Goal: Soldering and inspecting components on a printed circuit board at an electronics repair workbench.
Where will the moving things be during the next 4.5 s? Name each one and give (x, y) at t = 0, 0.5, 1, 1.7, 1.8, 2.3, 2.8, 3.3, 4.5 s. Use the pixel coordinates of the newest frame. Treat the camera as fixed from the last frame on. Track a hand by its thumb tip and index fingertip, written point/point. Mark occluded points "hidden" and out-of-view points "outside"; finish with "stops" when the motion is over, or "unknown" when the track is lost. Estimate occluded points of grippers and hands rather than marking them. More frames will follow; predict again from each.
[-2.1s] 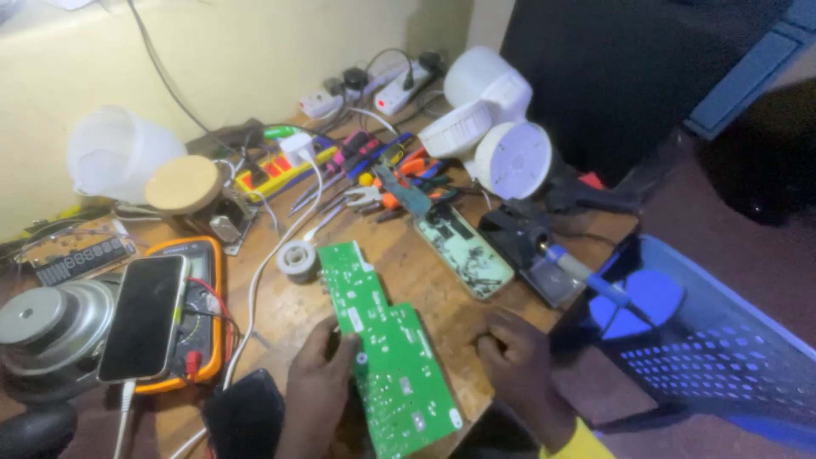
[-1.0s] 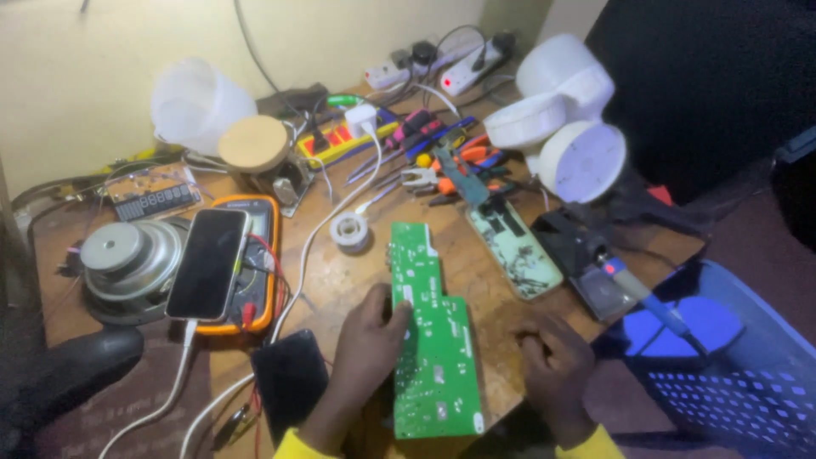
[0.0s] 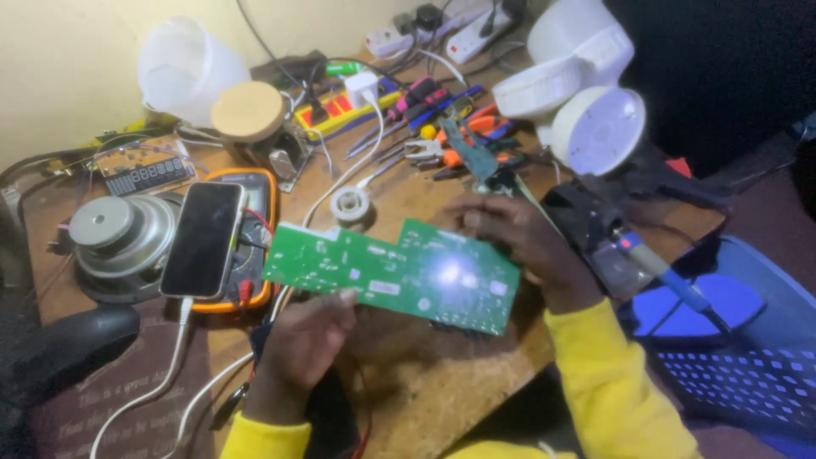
green printed circuit board: (398, 274) (389, 244) (409, 252) (404, 232) (416, 234) (424, 237) (432, 234) stops
left hand: (347, 296)/(347, 291) (288, 261)/(304, 223) (313, 274)/(316, 237) (314, 274)/(305, 238) (335, 286)/(323, 241) (353, 282)/(345, 248) (358, 282)/(353, 250) (356, 276)/(359, 258) (347, 276)/(353, 250)
right hand: (463, 220)/(447, 209) (477, 210)/(470, 190) (500, 242)/(503, 223) (482, 256)/(468, 209) (473, 248)/(461, 199) (467, 243)/(486, 259) (476, 250)/(492, 271) (482, 248)/(481, 249) (483, 252)/(481, 242)

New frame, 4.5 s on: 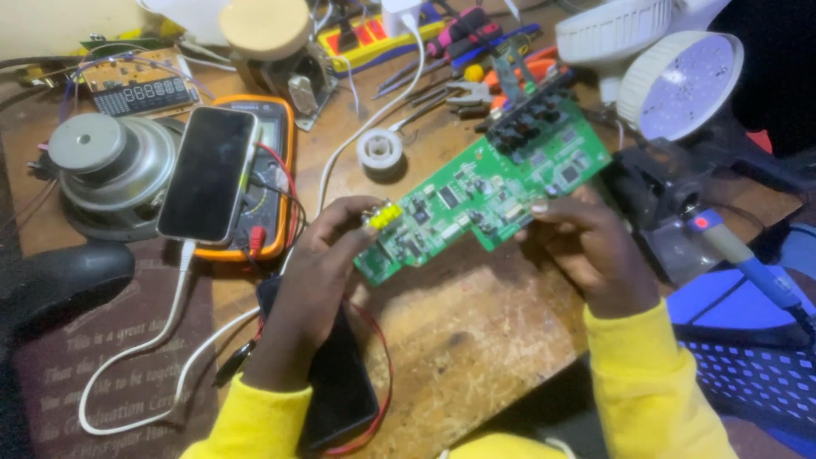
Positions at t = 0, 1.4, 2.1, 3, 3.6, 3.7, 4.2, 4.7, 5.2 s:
green printed circuit board: (479, 190) (482, 190) (484, 189) (486, 188) (495, 193) (499, 198) (453, 175) (422, 199) (421, 209)
left hand: (377, 231)/(384, 201) (357, 266)/(380, 198) (356, 261)/(385, 193) (372, 268)/(392, 193) (409, 255)/(419, 219) (435, 269)/(437, 228) (443, 265)/(443, 224) (423, 244)/(431, 221) (423, 249)/(425, 236)
right hand: (532, 217)/(530, 206) (542, 208)/(541, 192) (541, 214)/(539, 186) (546, 211)/(546, 181) (537, 165)/(548, 175) (558, 174)/(538, 167) (493, 258)/(476, 209) (510, 266)/(484, 234) (536, 227)/(518, 213)

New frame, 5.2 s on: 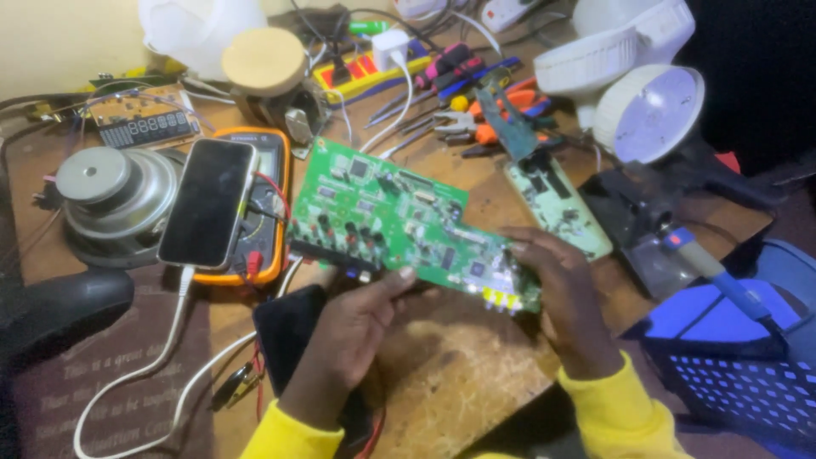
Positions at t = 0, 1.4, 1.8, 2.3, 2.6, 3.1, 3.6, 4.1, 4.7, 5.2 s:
green printed circuit board: (408, 232) (431, 230) (448, 237) (449, 250) (456, 267) stops
left hand: (410, 270)/(412, 257) (347, 252)/(344, 219) (383, 254)/(370, 228) (359, 244)/(357, 231) (402, 261)/(414, 233) (390, 254)/(395, 248) (388, 256)/(392, 252) (394, 252)/(397, 245) stops
right hand: (517, 247)/(500, 233) (562, 222)/(547, 201) (542, 227)/(544, 239) (544, 208)/(529, 222) (542, 205)/(529, 223) (539, 227)/(540, 239) (537, 225)/(533, 241) (542, 227)/(540, 249) stops

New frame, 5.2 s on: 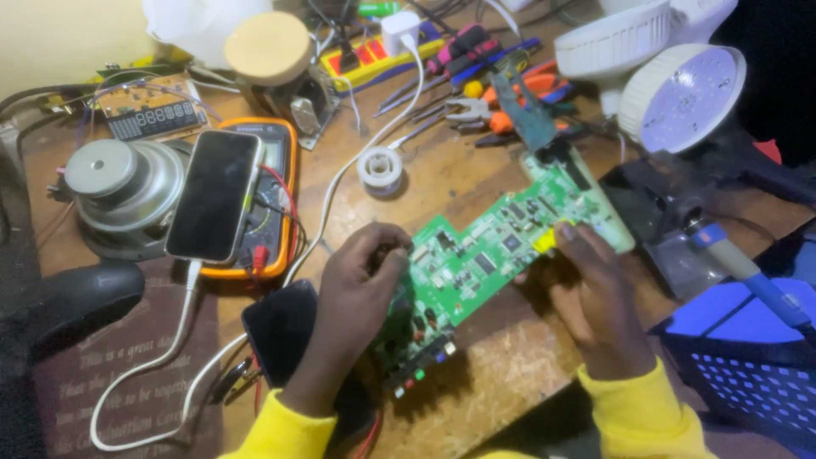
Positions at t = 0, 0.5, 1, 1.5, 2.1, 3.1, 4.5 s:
green printed circuit board: (463, 269) (463, 269) (465, 275) (463, 276) (463, 277) (465, 275) (490, 281)
left hand: (401, 251)/(407, 243) (399, 244)/(409, 239) (403, 248)/(407, 240) (401, 254)/(405, 240) (398, 259)/(405, 241) (404, 254)/(410, 239) (424, 283)/(431, 258)
right hand: (556, 223)/(563, 251) (550, 221)/(556, 244) (555, 220)/(552, 239) (556, 224)/(552, 246) (557, 225)/(552, 247) (545, 214)/(540, 223) (562, 257)/(567, 226)

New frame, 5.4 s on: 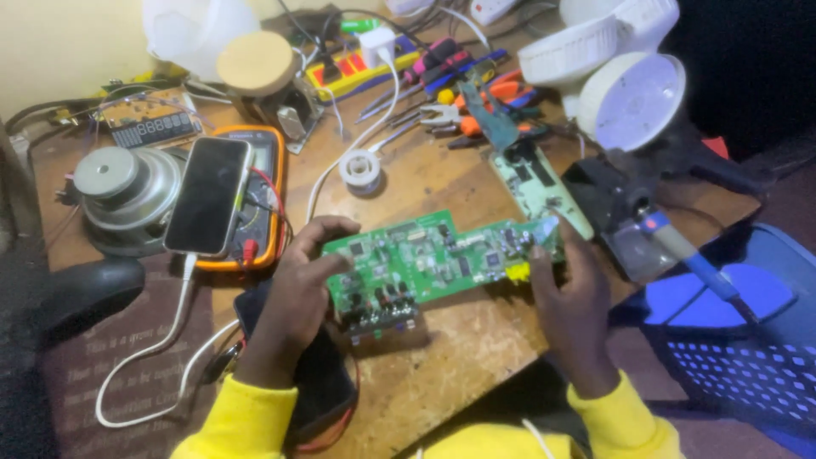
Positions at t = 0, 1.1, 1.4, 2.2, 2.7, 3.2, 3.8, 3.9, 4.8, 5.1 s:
green printed circuit board: (437, 264) (431, 237) (426, 238) (426, 233) (429, 238) stops
left hand: (351, 260)/(353, 219) (342, 222)/(354, 230) (329, 221)/(347, 232) (339, 252)/(338, 211) (339, 265)/(347, 222) (342, 254)/(350, 210) (342, 257)/(342, 211) stops
right hand: (535, 249)/(556, 211) (515, 264)/(542, 207) (513, 264)/(526, 221) (538, 266)/(551, 207) (562, 262)/(561, 208) (558, 255)/(560, 209) (557, 252)/(555, 204) (559, 252)/(555, 204) (550, 253)/(551, 209) (552, 254)/(550, 208)

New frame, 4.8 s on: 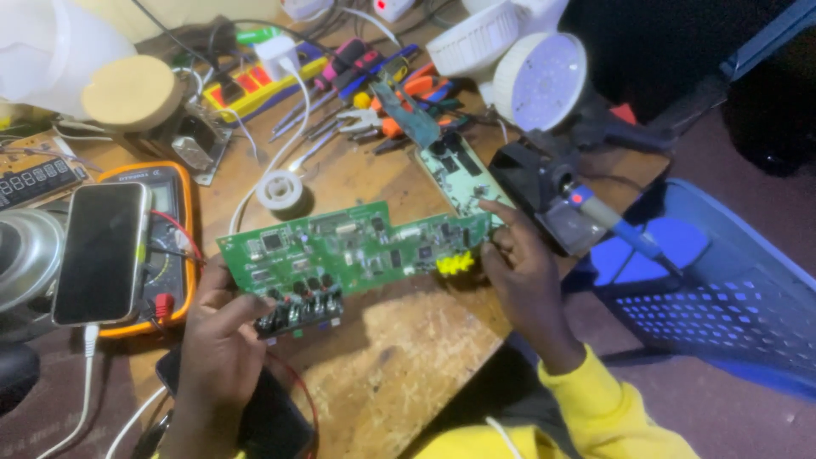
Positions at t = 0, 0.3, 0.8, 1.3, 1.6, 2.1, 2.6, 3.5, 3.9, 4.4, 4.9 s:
green printed circuit board: (365, 255) (365, 255) (364, 257) (368, 256) (370, 257) (369, 254) (372, 253) (382, 252) (388, 256) (389, 281) (396, 276)
left hand: (272, 301)/(262, 253) (274, 298)/(261, 250) (273, 303)/(260, 259) (278, 297)/(266, 260) (285, 274)/(268, 245) (265, 278)/(264, 243) (282, 296)/(279, 246) (275, 278)/(274, 244) (286, 284)/(274, 238) (277, 285)/(267, 237) (257, 274)/(271, 230)
right hand: (486, 246)/(479, 203) (489, 247)/(478, 202) (491, 252)/(471, 213) (492, 255)/(473, 211) (488, 249)/(479, 211) (492, 254)/(481, 207) (487, 252)/(480, 207) (494, 251)/(498, 217) (510, 267)/(501, 242) (493, 274)/(492, 241) (506, 285)/(484, 220)

